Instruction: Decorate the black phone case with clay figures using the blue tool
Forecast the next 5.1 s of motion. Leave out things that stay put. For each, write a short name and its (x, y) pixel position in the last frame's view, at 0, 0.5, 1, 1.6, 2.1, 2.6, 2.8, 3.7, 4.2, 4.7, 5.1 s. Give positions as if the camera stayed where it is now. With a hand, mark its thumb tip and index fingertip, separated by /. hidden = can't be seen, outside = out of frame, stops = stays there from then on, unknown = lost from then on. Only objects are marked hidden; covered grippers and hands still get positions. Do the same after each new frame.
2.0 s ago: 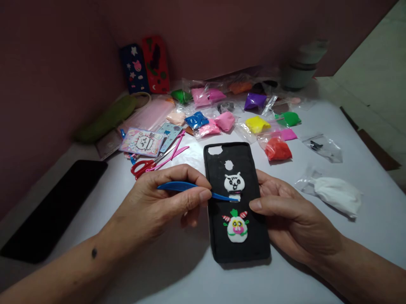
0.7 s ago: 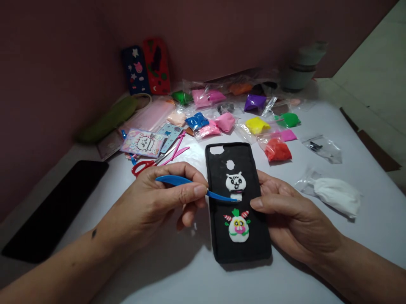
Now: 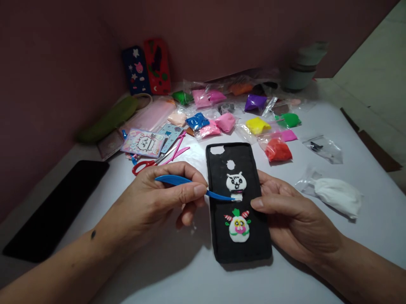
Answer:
blue plastic sculpting tool: (190, 183) (190, 183) (192, 194) (191, 208) (192, 208) (190, 208) (190, 208) (191, 209) (188, 207) (182, 206) (184, 206)
left hand: (209, 187)/(204, 194) (210, 187)/(204, 194) (218, 198)/(212, 207) (213, 211)/(217, 214) (214, 210)/(217, 214) (209, 209)/(216, 214) (209, 211)/(216, 213) (210, 210)/(216, 215) (206, 211)/(212, 216) (201, 205)/(205, 215) (202, 206)/(209, 213)
right hand: (248, 204)/(230, 172) (249, 205)/(230, 173) (249, 204)/(238, 175) (248, 207)/(236, 172) (247, 208)/(236, 174) (249, 208)/(237, 177) (248, 207)/(238, 177) (247, 207)/(238, 177) (248, 206)/(236, 174) (247, 204)/(234, 173) (247, 204)/(233, 170)

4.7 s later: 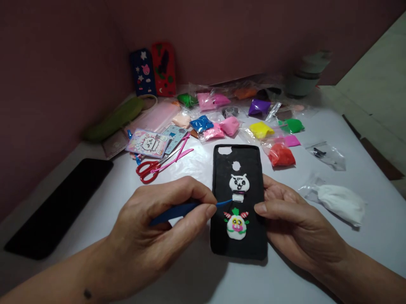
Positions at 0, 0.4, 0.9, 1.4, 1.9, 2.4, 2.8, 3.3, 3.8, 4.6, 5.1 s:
blue plastic sculpting tool: (189, 207) (191, 208) (191, 208) (191, 208) (188, 208) (191, 209) (191, 209) (239, 256) (216, 226) (195, 199) (201, 199)
left hand: (208, 207)/(212, 217) (208, 208)/(216, 215) (208, 207)/(214, 215) (208, 207)/(216, 215) (207, 211)/(212, 217) (210, 211)/(215, 218) (212, 211)/(217, 216) (214, 282)/(232, 295) unknown
right hand: (252, 208)/(239, 176) (252, 208)/(239, 174) (252, 208)/(238, 173) (253, 209)/(239, 175) (253, 210)/(240, 176) (253, 209)/(240, 174) (254, 209)/(239, 174) (253, 204)/(238, 171) (255, 196)/(244, 171) (256, 192)/(251, 171) (257, 197)/(247, 174)

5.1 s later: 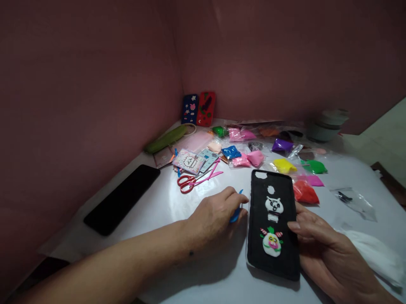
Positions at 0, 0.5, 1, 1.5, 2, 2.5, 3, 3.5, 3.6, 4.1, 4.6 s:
blue plastic sculpting tool: (236, 214) (238, 214) (238, 215) (232, 210) (235, 229) (230, 226) (238, 221) (241, 219) (240, 222) (237, 216) (239, 216)
left hand: (243, 212)/(250, 208) (244, 213)/(251, 207) (244, 213)/(251, 207) (240, 205)/(247, 204) (253, 223)/(261, 218) (249, 229)/(261, 238) (253, 225)/(262, 233) (258, 223)/(266, 228) (261, 225)/(267, 230) (254, 225)/(264, 224) (253, 221)/(266, 225)

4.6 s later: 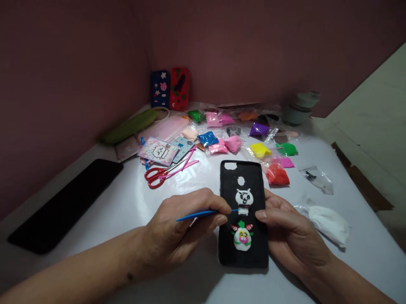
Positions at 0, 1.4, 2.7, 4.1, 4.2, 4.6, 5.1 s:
blue plastic sculpting tool: (204, 214) (206, 219) (207, 226) (206, 222) (205, 217) (205, 209) (205, 220)
left hand: (219, 218)/(233, 221) (219, 221)/(232, 224) (222, 229)/(233, 229) (223, 224)/(234, 224) (221, 220)/(233, 222) (233, 219)/(228, 219) (236, 228)/(228, 228)

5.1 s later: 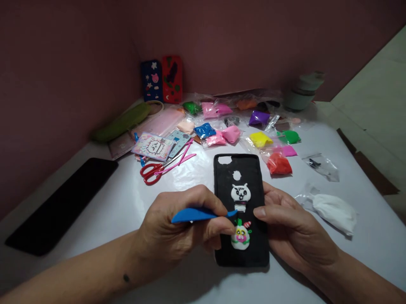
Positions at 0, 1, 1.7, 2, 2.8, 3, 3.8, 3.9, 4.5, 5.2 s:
left hand: (233, 224)/(225, 223) (234, 227)/(226, 233) (236, 226)/(228, 229) (236, 228)/(227, 231) (234, 230)/(225, 233) (236, 230)/(228, 234) (232, 227)/(225, 234) (232, 228)/(225, 233) stops

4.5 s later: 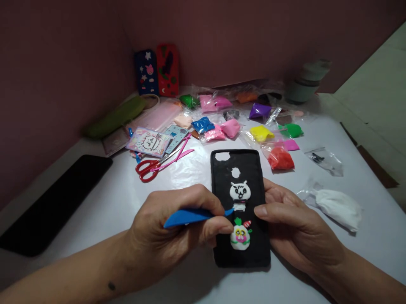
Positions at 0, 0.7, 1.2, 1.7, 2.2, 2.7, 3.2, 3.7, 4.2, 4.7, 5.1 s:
blue plastic sculpting tool: (194, 216) (193, 219) (193, 218) (192, 217) (191, 217) (189, 219) (194, 222) (195, 223) (193, 226) (193, 230) (196, 230)

